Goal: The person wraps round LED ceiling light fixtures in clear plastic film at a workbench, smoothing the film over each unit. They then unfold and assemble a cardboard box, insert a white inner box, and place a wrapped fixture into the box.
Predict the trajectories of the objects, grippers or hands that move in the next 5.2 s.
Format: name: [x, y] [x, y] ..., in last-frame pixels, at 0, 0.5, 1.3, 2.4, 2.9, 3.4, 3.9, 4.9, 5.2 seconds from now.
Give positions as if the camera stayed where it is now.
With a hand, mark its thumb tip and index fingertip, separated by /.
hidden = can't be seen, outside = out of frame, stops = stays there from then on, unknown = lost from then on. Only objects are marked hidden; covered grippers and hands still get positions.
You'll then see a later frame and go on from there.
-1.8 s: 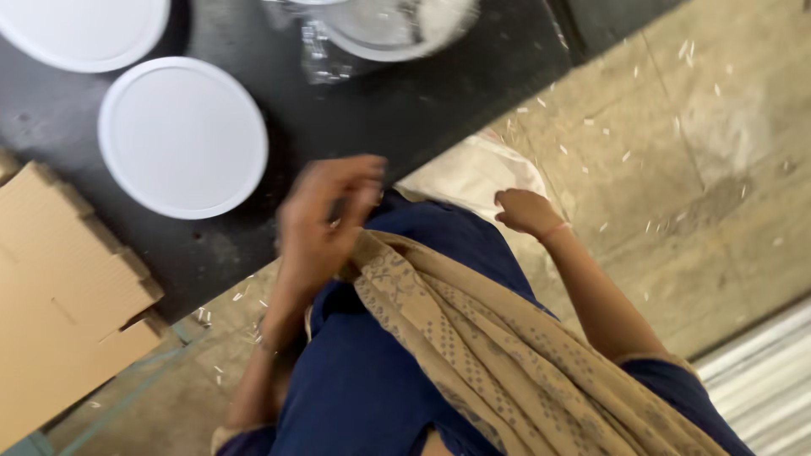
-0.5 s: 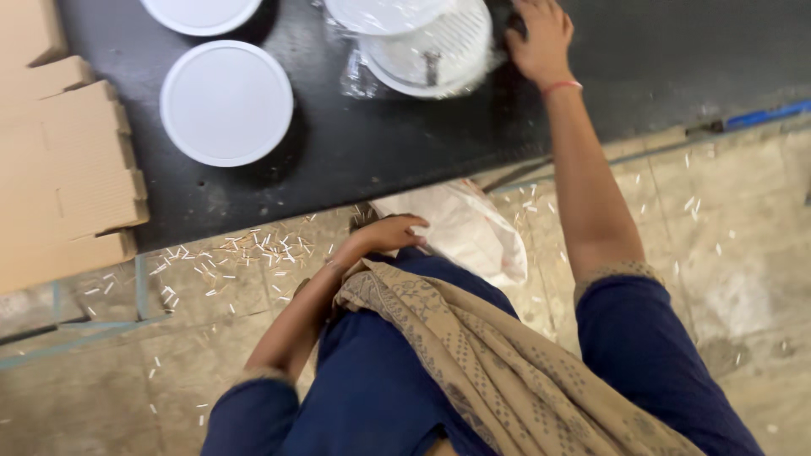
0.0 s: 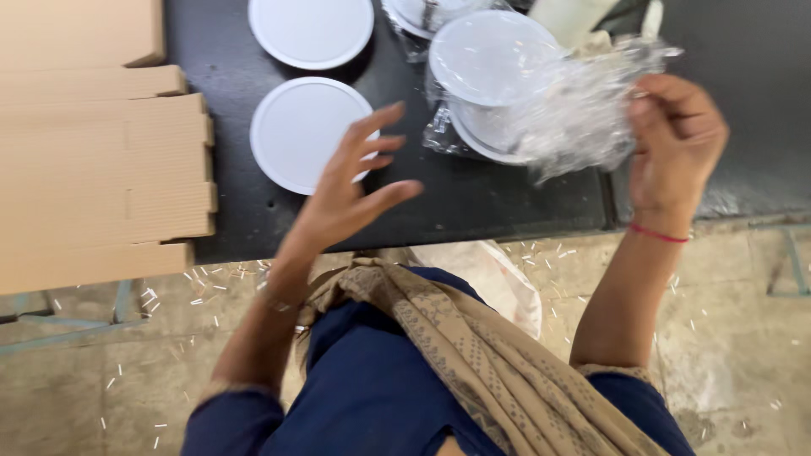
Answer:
round white LED light fixture: [312, 134] [312, 134] [312, 134] [312, 134] [312, 134] [312, 134] [312, 134] [320, 119] [360, 124]
clear plastic bag: [585, 111] [322, 112] [157, 116] [176, 154] [176, 148] [172, 159] [161, 161] [131, 156] [148, 157]
left hand: [414, 191]/[394, 116] [259, 84]/[255, 71] [161, 124]/[157, 106] [94, 165]/[85, 175] [87, 200]/[110, 186] [93, 207]/[71, 195] [68, 201]/[36, 199] [208, 139]/[180, 103] [236, 122]/[207, 101]
right hand: [630, 103]/[644, 83] [357, 102]/[351, 60] [243, 59]/[248, 54] [237, 182]/[181, 114] [239, 180]/[202, 121] [238, 182]/[199, 124] [227, 179]/[182, 121] [372, 127]/[352, 114] [418, 88]/[403, 91]

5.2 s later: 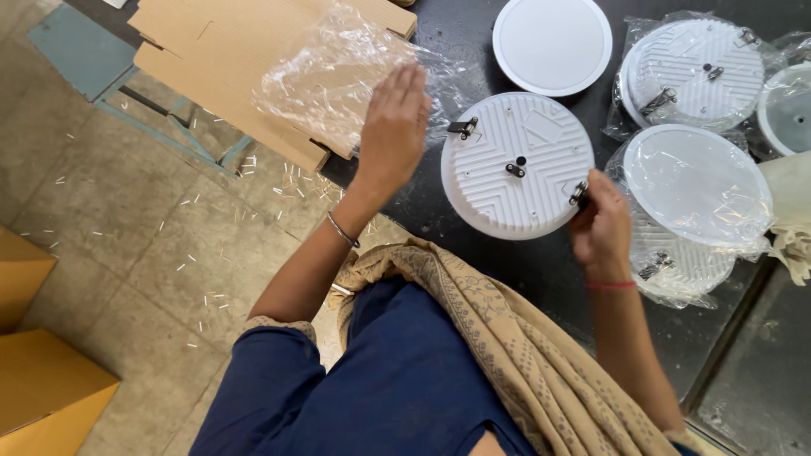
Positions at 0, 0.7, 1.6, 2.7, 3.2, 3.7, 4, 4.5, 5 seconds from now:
round white LED light fixture: [517, 165] [471, 159] [469, 152] [484, 237] [498, 247] [471, 236] [489, 245] [479, 246] [474, 243]
clear plastic bag: [348, 82] [479, 162] [483, 173] [496, 222] [512, 232] [498, 222] [500, 228] [488, 235] [481, 235]
left hand: [429, 100]/[419, 69] [552, 250]/[568, 215] [465, 194]/[494, 173] [481, 192]/[484, 182] [500, 205]/[509, 186] [550, 256]/[518, 205] [512, 197]/[497, 165] [479, 196]/[501, 205] [484, 206]/[481, 198]
right hand: [593, 172]/[577, 165] [542, 190]/[519, 179] [518, 192]/[509, 182] [512, 200]/[504, 188] [516, 199]/[512, 183] [510, 184]/[507, 183] [509, 192]/[503, 187] [511, 185]/[510, 191] [505, 192]/[507, 197]

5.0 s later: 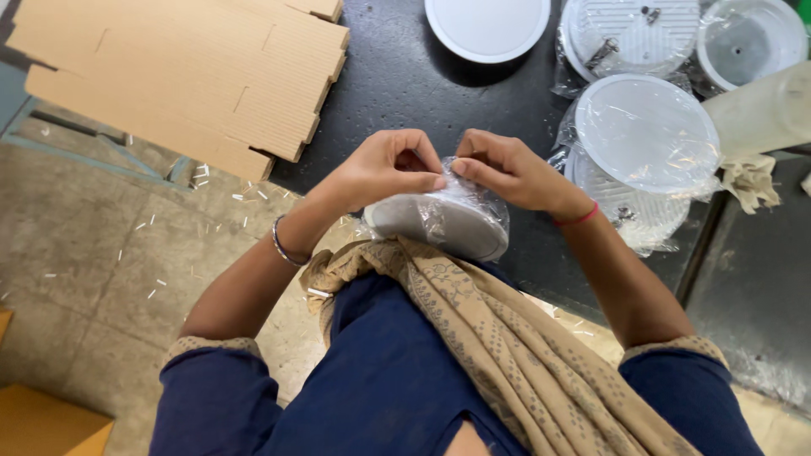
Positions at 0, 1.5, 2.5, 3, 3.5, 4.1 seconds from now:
round white LED light fixture: [437, 223] [641, 127] stops
clear plastic bag: [444, 213] [642, 131] stops
white woven sack with orange print: hidden [520, 320] [517, 393] outside [546, 452] [549, 433]
left hand: [440, 184]/[437, 176] [487, 254]/[494, 250] [490, 323]/[527, 315] outside/[559, 448] outside [503, 358]/[558, 342]
right hand: [458, 167]/[462, 171] [517, 336]/[516, 324] outside/[479, 441] outside/[498, 423] [525, 342]/[536, 331] [533, 338]/[539, 324]

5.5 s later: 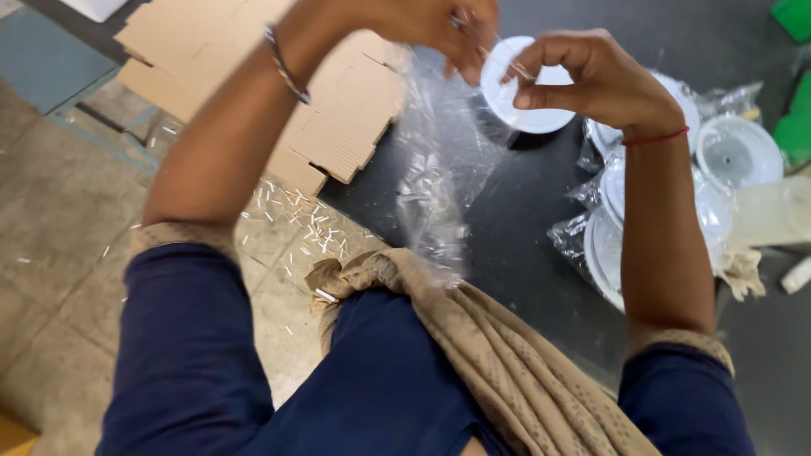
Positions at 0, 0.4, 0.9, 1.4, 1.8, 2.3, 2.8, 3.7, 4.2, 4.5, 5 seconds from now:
round white LED light fixture: [526, 86] [526, 86] [526, 86] [526, 86] [526, 86] [526, 86] [526, 86] [526, 86] [532, 85] [522, 77] [547, 168]
clear plastic bag: [437, 165] [375, 111] [344, 133] [341, 173] [356, 188] [437, 125] [485, 184] [357, 120] [363, 112] [364, 108] [388, 106]
right hand: [517, 105]/[512, 71] [502, 86]/[505, 88] [436, 157]/[440, 154] [433, 178]/[434, 168] [441, 186]/[432, 173] [500, 158]/[472, 129] [463, 117]/[496, 61] [435, 190]/[432, 146] [555, 114]/[558, 83] [542, 111]/[542, 91] [620, 168]/[609, 186]

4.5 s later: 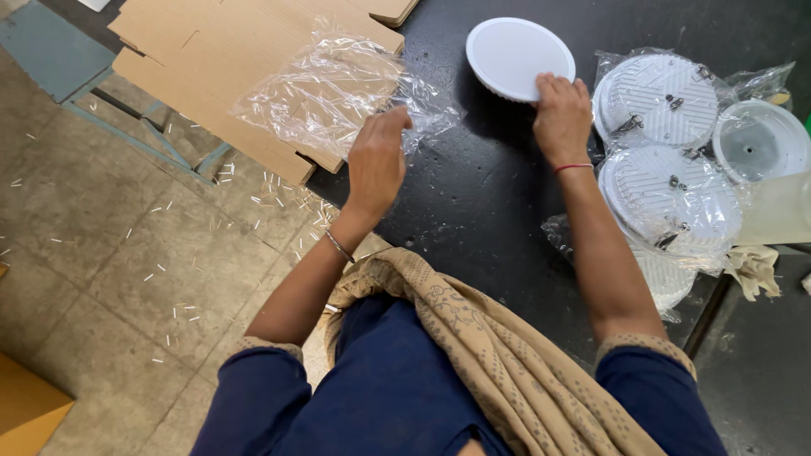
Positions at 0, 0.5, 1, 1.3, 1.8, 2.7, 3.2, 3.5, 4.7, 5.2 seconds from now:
round white LED light fixture: [520, 60] [540, 158] [528, 208] [515, 210] [492, 189] [455, 171] [462, 196] [471, 246] [471, 257] [463, 253]
clear plastic bag: [342, 96] [366, 95] [431, 104] [429, 135] [448, 161] [459, 188] [478, 158] [486, 218] [488, 244] [489, 239]
left hand: [396, 137]/[406, 118] [421, 130]/[420, 130] [454, 173]/[499, 135] [458, 205]/[514, 167] [509, 244]/[559, 210] [429, 213]/[464, 182] [437, 178]/[441, 145] [453, 220]/[459, 200] [490, 249]/[505, 221] [515, 241]/[507, 230]
right hand: [540, 97]/[540, 75] [618, 159]/[605, 179] [593, 228]/[574, 226] [580, 220]/[561, 220] [555, 212]/[536, 205] [507, 180]/[498, 172] [615, 156]/[597, 148] [506, 213]/[492, 196] [508, 205]/[503, 203] [502, 208]/[498, 202]

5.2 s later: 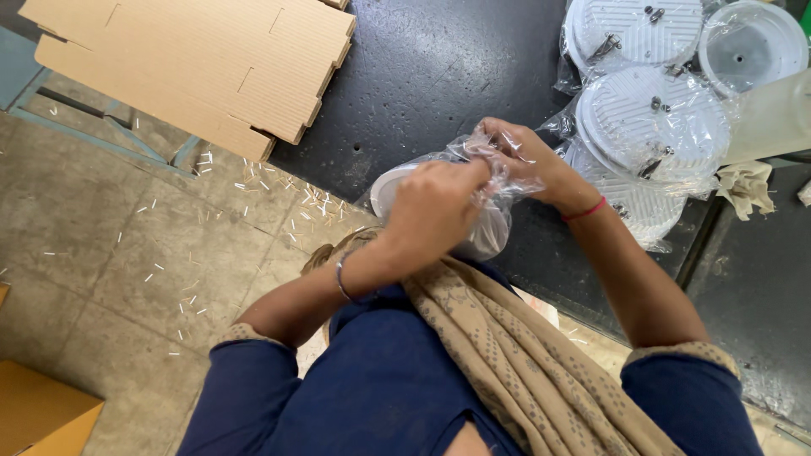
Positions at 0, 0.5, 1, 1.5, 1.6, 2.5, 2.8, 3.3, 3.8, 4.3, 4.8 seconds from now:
round white LED light fixture: [441, 210] [439, 216] [444, 217] [436, 210] [438, 204] [495, 100] [476, 88] stops
clear plastic bag: [469, 193] [452, 207] [455, 209] [443, 202] [443, 197] [492, 102] [470, 86] stops
white woven sack with orange print: [537, 308] [537, 308] [537, 308] [537, 308] [537, 308] [537, 308] [537, 308] [553, 377] outside outside outside
left hand: [493, 190]/[483, 179] [462, 159]/[477, 166] [459, 185]/[453, 171] [443, 155]/[447, 147] [444, 140]/[448, 130] [459, 100]/[453, 52] [483, 291]/[499, 288] [482, 303]/[492, 303] [444, 389]/[451, 397] outside [462, 336]/[499, 334]
right hand: [477, 157]/[473, 152] [472, 158]/[462, 154] [469, 155]/[474, 164] [456, 180]/[473, 161] [458, 162]/[474, 150] [492, 340]/[493, 333] [452, 334]/[486, 315] [448, 374]/[447, 357] [405, 455]/[398, 446] [477, 361]/[492, 360] [493, 313]/[523, 312]

